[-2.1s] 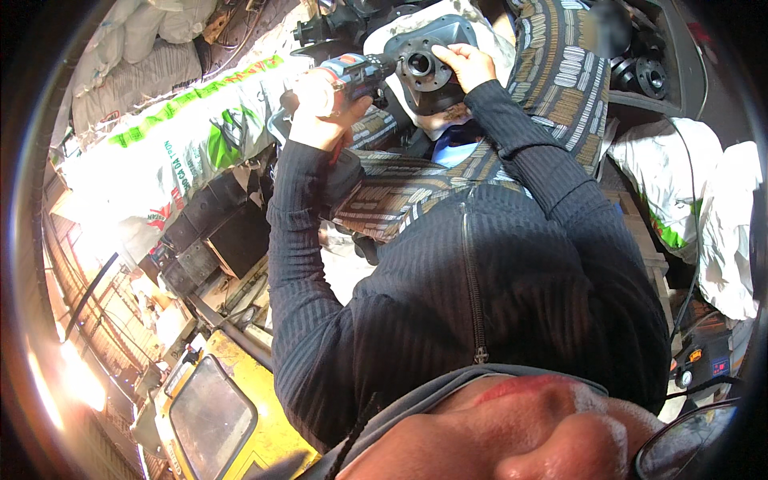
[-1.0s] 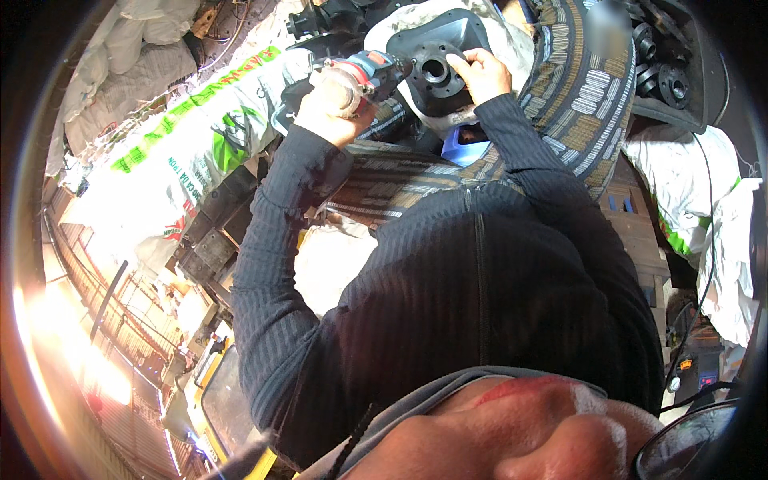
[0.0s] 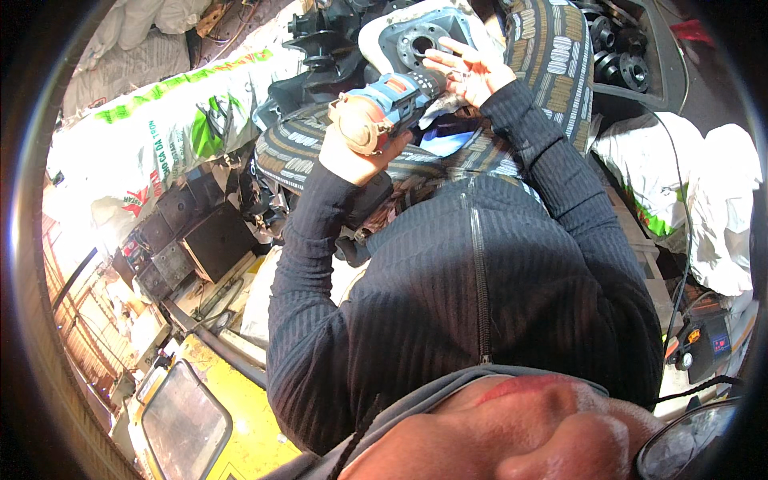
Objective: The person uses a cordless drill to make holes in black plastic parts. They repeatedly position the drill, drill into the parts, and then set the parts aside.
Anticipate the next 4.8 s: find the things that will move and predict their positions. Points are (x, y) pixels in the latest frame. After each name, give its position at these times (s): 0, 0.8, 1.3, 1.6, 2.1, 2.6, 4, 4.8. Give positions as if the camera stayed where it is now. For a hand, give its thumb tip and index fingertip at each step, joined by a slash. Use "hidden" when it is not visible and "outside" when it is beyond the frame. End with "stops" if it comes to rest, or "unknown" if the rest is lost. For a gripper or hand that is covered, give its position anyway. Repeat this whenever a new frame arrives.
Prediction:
blue and red cordless drill: (378, 110) (373, 114) (372, 127) (354, 104) (363, 73) (383, 82) (369, 131) (382, 128)
left hand: (407, 142)/(390, 109) (400, 147)/(383, 110) (385, 150)/(380, 118) (365, 130)/(356, 101) (362, 100)/(359, 81) (366, 96)/(370, 68) (382, 157)/(381, 129) (393, 142)/(388, 110)
right hand: (465, 49)/(442, 42) (449, 61)/(436, 66) (434, 75)/(426, 82) (443, 72)/(442, 78) (442, 73)/(447, 81) (440, 72)/(442, 79) (442, 77)/(433, 82) (448, 62)/(435, 69)

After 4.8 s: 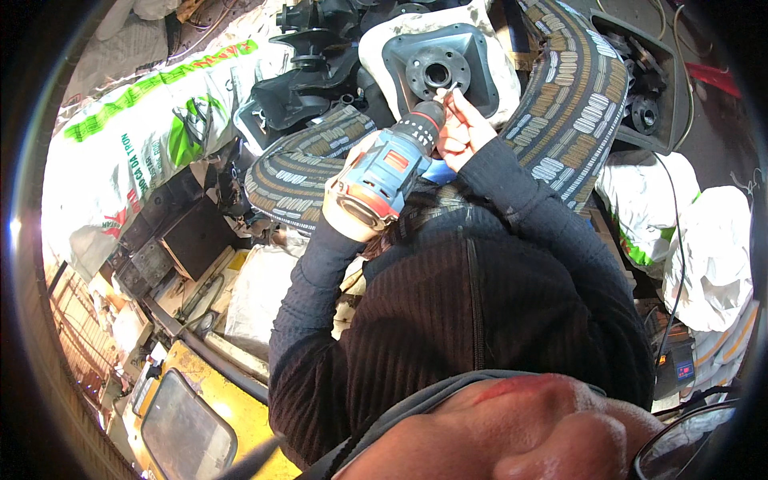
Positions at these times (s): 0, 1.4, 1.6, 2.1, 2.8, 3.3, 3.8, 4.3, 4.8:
blue and red cordless drill: (386, 170) (381, 64) (396, 26) (401, 41) (403, 57) (396, 177) (392, 178) (378, 176) (376, 171)
left hand: (397, 186)/(395, 151) (379, 103)/(385, 66) (398, 64)/(407, 24) (400, 75)/(408, 45) (405, 93)/(414, 59) (418, 201)/(419, 173) (409, 205)/(411, 177) (396, 211)/(394, 176) (389, 202)/(387, 171)
right hand: (462, 94)/(447, 101) (460, 58)/(465, 71) (459, 58)/(464, 72) (460, 56)/(464, 72) (453, 53)/(457, 64) (489, 98)/(483, 72) (478, 100)/(470, 74) (481, 108)/(465, 111) (470, 108)/(463, 105)

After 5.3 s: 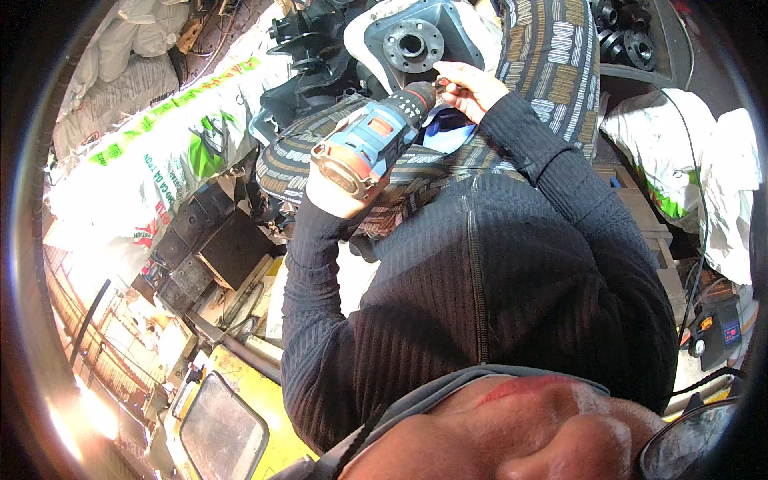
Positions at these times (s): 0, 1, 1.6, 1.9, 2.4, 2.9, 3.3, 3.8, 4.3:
blue and red cordless drill: (370, 140) (390, 89) (372, 80) (368, 145) (354, 157) (364, 161) (378, 168) (348, 111) (358, 97)
left hand: (386, 163)/(382, 133) (379, 128)/(368, 90) (397, 113)/(379, 91) (393, 177)/(381, 150) (381, 186)/(371, 161) (382, 187)/(377, 151) (391, 194)/(378, 133) (363, 141)/(345, 115) (357, 136)/(354, 95)
right hand: (447, 67)/(440, 69) (428, 74)/(427, 85) (438, 66)/(438, 67) (455, 79)/(438, 61) (443, 77)/(420, 72) (431, 84)/(416, 90) (432, 77)/(416, 83) (438, 55)/(449, 47) (431, 57)/(434, 51)

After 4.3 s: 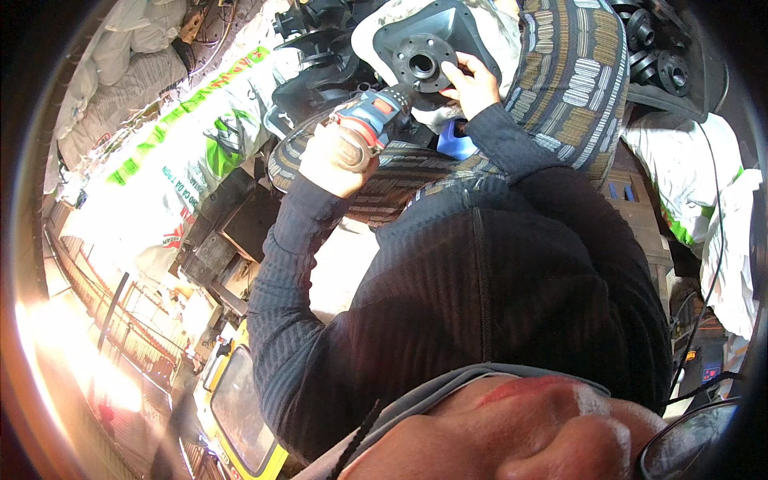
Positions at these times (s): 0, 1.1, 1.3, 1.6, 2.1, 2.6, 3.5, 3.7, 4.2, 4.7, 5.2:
blue and red cordless drill: (366, 125) (412, 209) (410, 229) stops
black plastic horn with flange: (426, 60) (346, 34) (285, 3) outside outside outside stops
handful of small silver screws: hidden hidden hidden hidden hidden hidden hidden hidden (453, 180) (363, 236) (390, 195)
left hand: (367, 160)/(363, 121) (413, 233)/(396, 188) (366, 219)/(342, 193) (362, 218)/(359, 212) (456, 195)/(448, 194) (460, 179)/(443, 184) (455, 177)/(447, 177) (458, 172)/(447, 172) (451, 181)/(448, 178) (361, 238)/(360, 228) (373, 219)/(355, 191)
right hand: (444, 67)/(447, 57) (370, 23)/(370, 6) outside outside outside outside (286, 190)/(284, 180) (291, 193)/(291, 183) (296, 191)/(296, 185) (306, 208)/(318, 208) (378, 165)/(367, 155)

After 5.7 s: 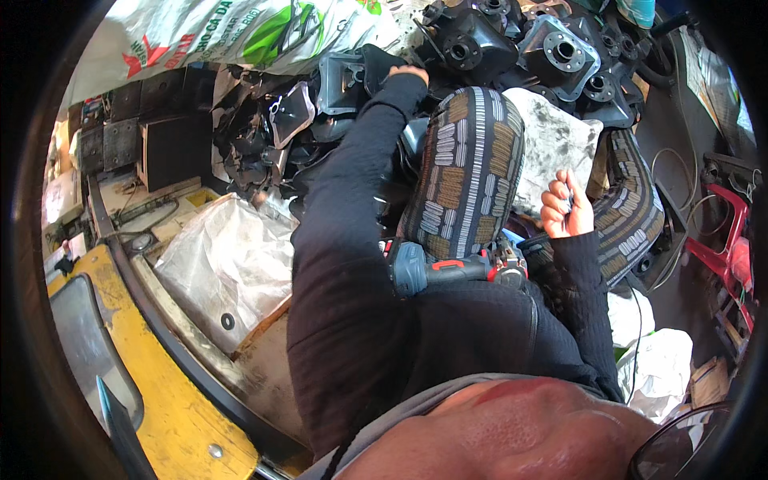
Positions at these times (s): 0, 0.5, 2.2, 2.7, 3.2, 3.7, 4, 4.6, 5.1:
black plastic horn with flange: (384, 67) (380, 80) (535, 152) (544, 156) (525, 126) (515, 37) (509, 35) hidden hidden
black plastic horn: hidden hidden hidden hidden hidden hidden (361, 70) (563, 169) (548, 151)
round black plastic flange: hidden hidden (631, 172) (608, 157) (649, 189) (648, 193) (648, 189) (637, 175) (577, 160)
left hand: (420, 80)/(416, 77) (412, 105)/(412, 107) (489, 146)/(487, 130) (511, 159)/(514, 138) (529, 109)/(531, 91) (486, 20)/(476, 24) (397, 66)/(382, 62) (528, 172)/(561, 179) (535, 164)/(549, 127)
right hand: (571, 175)/(564, 179) (575, 189)/(568, 186) (643, 205)/(646, 191) (618, 180)/(615, 194) (647, 205)/(638, 226) (647, 208)/(638, 226) (647, 206)/(638, 225) (641, 194)/(632, 214) (593, 175)/(588, 182)

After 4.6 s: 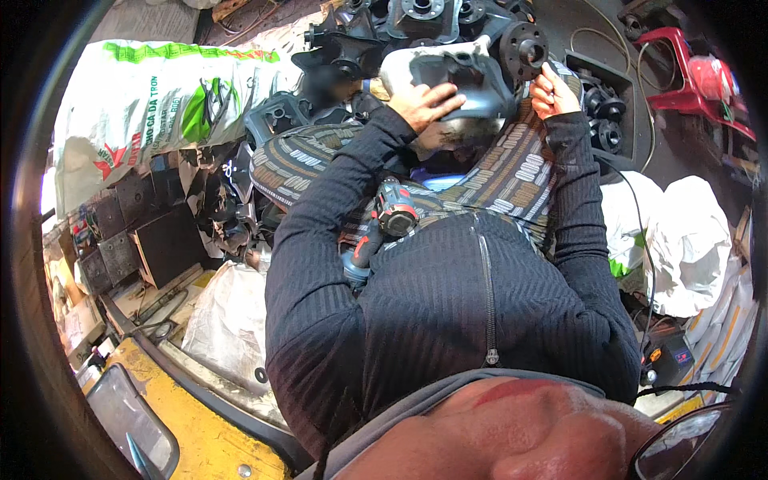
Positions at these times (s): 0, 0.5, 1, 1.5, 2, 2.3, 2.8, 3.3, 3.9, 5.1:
blue and red cordless drill: (392, 210) (392, 210) (392, 210) (392, 210) (392, 210) (392, 210) (392, 210) (385, 195) (403, 164) (386, 157)
black plastic horn: (458, 89) (448, 86) (444, 101) (441, 101) (442, 102) (442, 103) (443, 101) stops
round black plastic flange: (524, 49) (472, 76) (447, 87) (443, 88) (443, 93) stops
handful of small silver screws: hidden hidden hidden hidden (496, 112) (494, 108) (491, 101) (481, 105) (482, 124) (478, 139)
left hand: (430, 109)/(459, 96) (442, 103)/(432, 66) (423, 100)/(415, 76) (427, 88)/(423, 78) (427, 95)/(425, 97) (428, 107)/(428, 110) (422, 134)/(417, 138) (384, 220)/(369, 191) (418, 196)/(421, 148) (396, 187)/(400, 174)
right hand: (544, 64)/(548, 86) (495, 80)/(496, 89) (472, 82)/(477, 95) (463, 95)/(468, 110) (500, 84)/(484, 83) (478, 88)/(478, 91) (491, 78)/(478, 76) (492, 84)/(462, 77) (483, 99)/(459, 89) (464, 116)/(454, 115)

